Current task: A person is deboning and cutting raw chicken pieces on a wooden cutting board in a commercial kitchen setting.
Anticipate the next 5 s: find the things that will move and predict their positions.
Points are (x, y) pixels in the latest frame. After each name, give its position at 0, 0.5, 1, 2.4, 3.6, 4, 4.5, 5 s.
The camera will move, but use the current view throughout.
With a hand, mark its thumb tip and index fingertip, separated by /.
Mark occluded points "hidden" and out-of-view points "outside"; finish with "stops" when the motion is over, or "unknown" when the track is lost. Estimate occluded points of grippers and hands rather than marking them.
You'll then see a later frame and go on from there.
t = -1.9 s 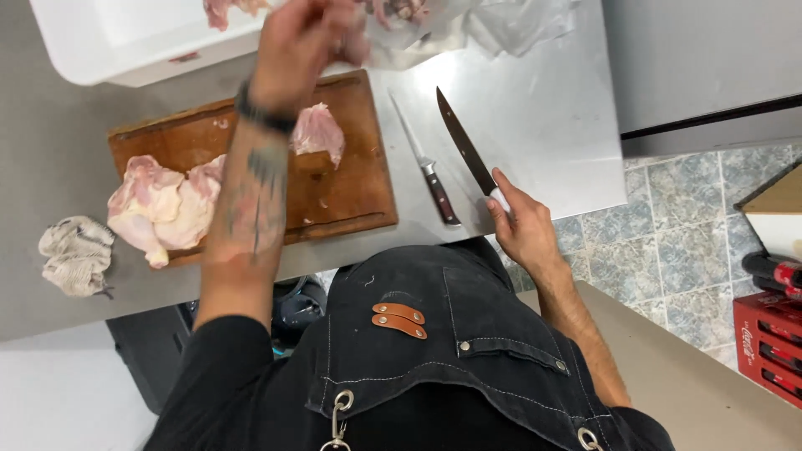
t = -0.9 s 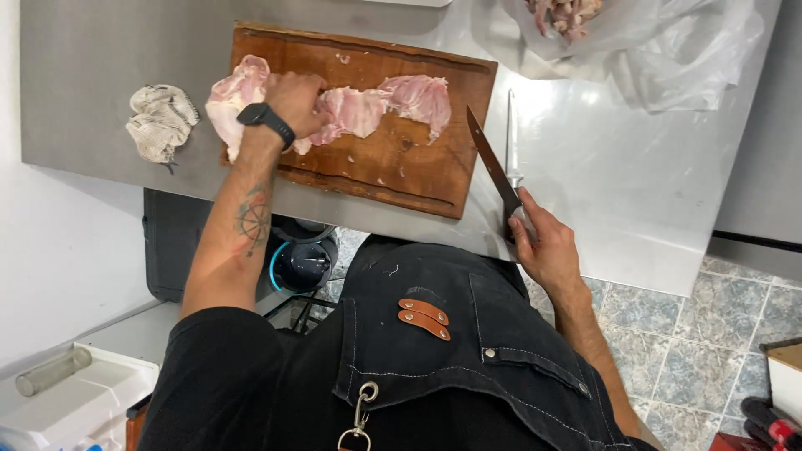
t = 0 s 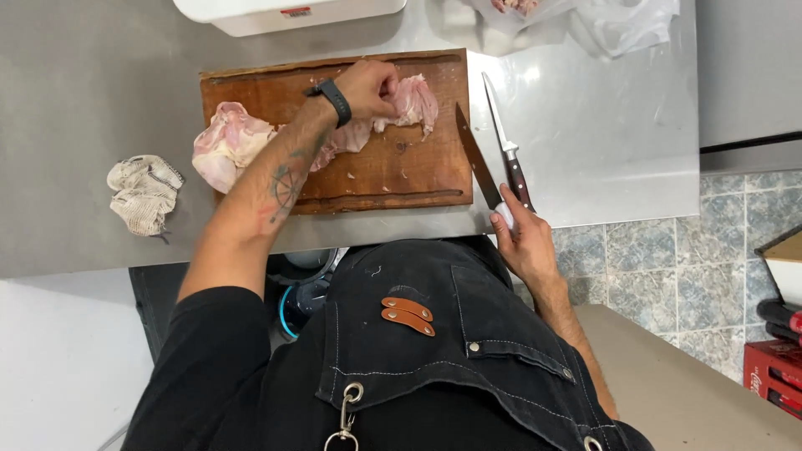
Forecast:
white-handled chef's knife: (482, 173) (421, 127) (421, 115) (541, 145) (465, 154) (492, 158) (561, 125) (574, 38)
boneless chicken fillet: (411, 103) (412, 98) (411, 100) (416, 109) (405, 108) (415, 109) (444, 86) (444, 86)
small chicken fat trimming: hidden hidden hidden hidden (458, 125) (458, 125) (533, 77) hidden
left hand: (393, 115)/(389, 97) (391, 89)/(401, 71) (384, 85)/(399, 81) (402, 121)/(385, 121) (444, 145)/(442, 141) (425, 150)/(421, 145) (460, 84)/(468, 73) (393, 112)/(388, 103)
right hand: (494, 217)/(503, 185) (455, 162)/(436, 129) (455, 133)/(436, 112) (566, 176)/(563, 151) (491, 189)/(493, 185) (519, 189)/(527, 187) (577, 167)/(581, 150) (587, 78)/(595, 74)

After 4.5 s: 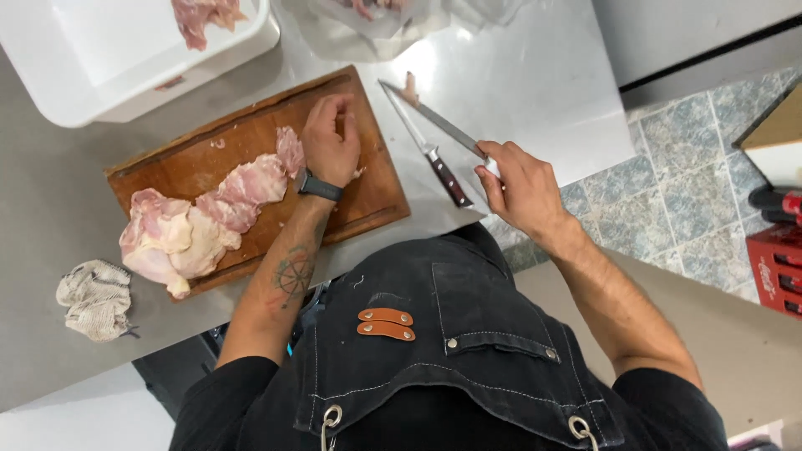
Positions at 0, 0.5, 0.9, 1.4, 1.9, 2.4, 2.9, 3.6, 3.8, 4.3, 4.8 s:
white-handled chef's knife: (451, 130) (446, 28) (425, 120) (428, 161) (421, 201) (412, 176) (390, 177) (418, 168) (418, 162) (304, 174) (291, 193)
boneless chicken fillet: (292, 150) (292, 150) (315, 163) (295, 192) hidden hidden hidden hidden hidden hidden hidden
boneless chicken fillet: (248, 190) (248, 190) (248, 190) (248, 190) (248, 190) (248, 190) (259, 198) (197, 221) (271, 176) stops
left hand: (347, 112)/(350, 99) (289, 162)/(282, 154) (307, 154)/(280, 132) (302, 174)/(287, 147) (105, 29)/outside (211, 178)/(208, 165) (268, 214)/(258, 199) (208, 195)/(185, 157) (253, 166)/(240, 142) (272, 164)/(247, 182) (271, 158)/(259, 166)
right hand: (480, 168)/(479, 148) (470, 66)/(482, 56) (456, 145)/(456, 142) (447, 194)/(450, 184) (430, 238)/(441, 222) (425, 207)/(437, 193) (416, 201)/(417, 191) (436, 205)/(444, 190) (432, 196)/(443, 185) (342, 222)/(325, 183) (336, 233)/(296, 193)

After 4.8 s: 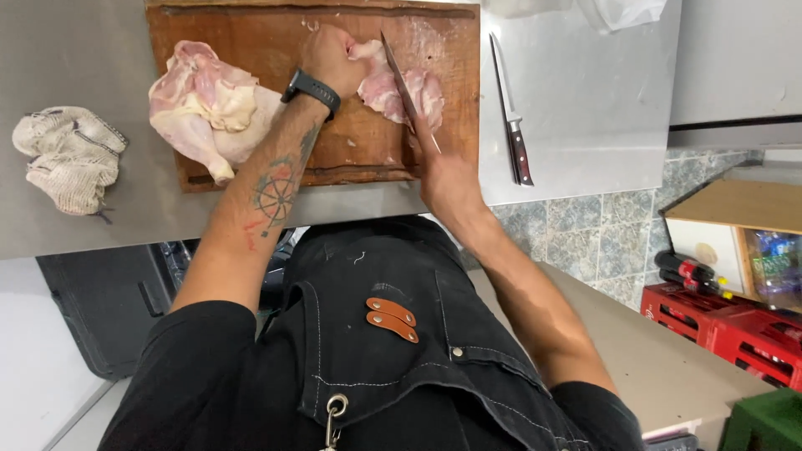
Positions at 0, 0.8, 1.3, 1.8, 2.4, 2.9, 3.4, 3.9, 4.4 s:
white-handled chef's knife: (409, 106) (530, 165) (547, 117) (489, 62) (417, 46) outside (580, 22) (503, 62) (509, 67)
striped white cloth: (70, 159) (70, 159) (70, 159) (70, 159) (70, 159) (70, 159) (70, 146) (177, 132) (451, 125)
boneless chicken fillet: (388, 88) (357, 46) (357, 46) (357, 46) (333, 60) outside outside hidden hidden
small boneless chicken piece: hidden (420, 93) (395, 74) hidden hidden hidden hidden hidden hidden
left hand: (365, 65)/(352, 69) (442, 155)/(442, 120) (385, 60)/(402, 45) (325, 21)/outside (333, 62)/(307, 59) outside (88, 148)/outside (181, 165)/(140, 147) (452, 145)/(455, 119)
right hand: (434, 166)/(420, 108) (549, 219)/(546, 194) (579, 164)/(576, 138) (534, 96)/(521, 71) (459, 65)/(439, 52) outside (583, 63)/(596, 31) (496, 112)/(507, 91) (498, 124)/(511, 107)

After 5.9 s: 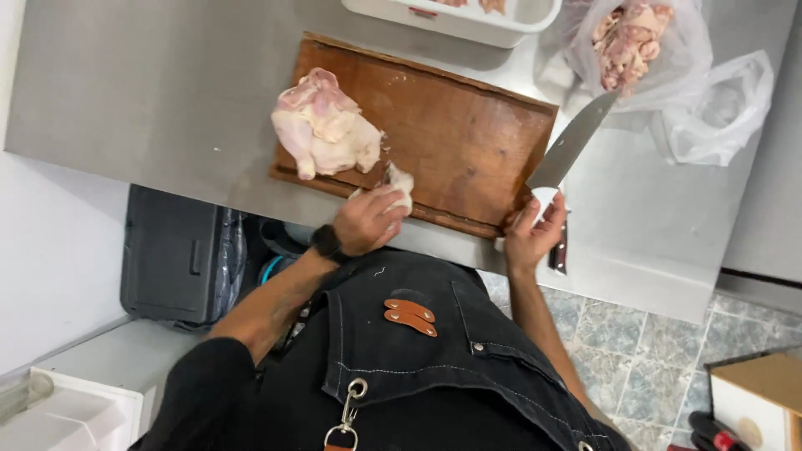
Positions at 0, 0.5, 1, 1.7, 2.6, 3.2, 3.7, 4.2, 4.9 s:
white-handled chef's knife: (561, 157) (587, 198) stops
dark-handled boning knife: (560, 238) (560, 238) (561, 199) stops
striped white cloth: (391, 190) (202, 134) (213, 137) stops
chicken leg quarter: (313, 119) (313, 119) (426, 96) (494, 142) (478, 142) (479, 151) (452, 151) (457, 160) (474, 122)
left hand: (404, 219)/(409, 208) (287, 120)/(269, 113) (392, 115)/(405, 103) (487, 144)/(484, 139) (458, 139)/(463, 120) (482, 138)/(459, 159) (418, 101)/(406, 133) (467, 152)/(462, 140) (458, 171)/(471, 153)
right hand: (535, 203)/(552, 191) (570, 232)/(586, 218) (553, 217)/(562, 206) (502, 174)/(528, 160) (517, 128)/(519, 120) (477, 164)/(492, 156) (469, 165)/(484, 172) (467, 163)/(488, 174) (518, 150)/(522, 139)

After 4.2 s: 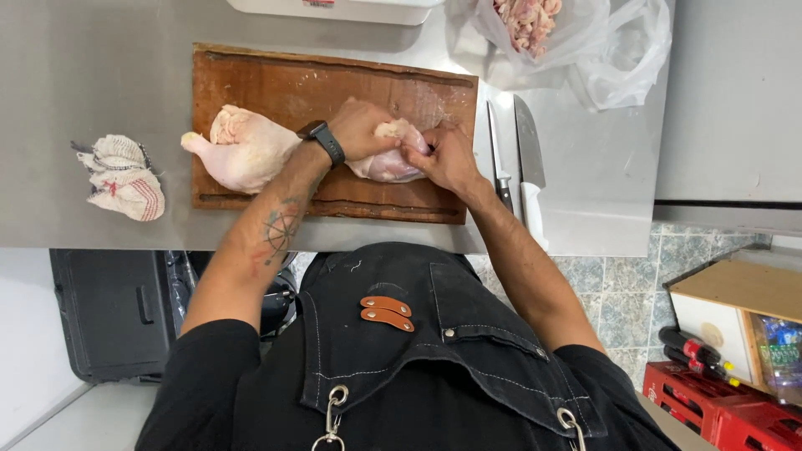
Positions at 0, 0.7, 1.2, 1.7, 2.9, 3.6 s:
dark-handled boning knife: (499, 172) (499, 172) (497, 169) (412, 165) (405, 167) (404, 164)
chicken leg quarter: (391, 154) (397, 113) stops
left hand: (400, 144)/(393, 132) (394, 165)/(402, 145) (402, 164)/(391, 156) (392, 168)/(390, 165) (381, 180)/(369, 184) (368, 139)/(364, 140)
right hand: (402, 155)/(425, 162) (448, 134)/(449, 122) (501, 200)/(514, 175) (429, 205)/(422, 173) (425, 227)/(415, 184) (421, 221)/(416, 182)

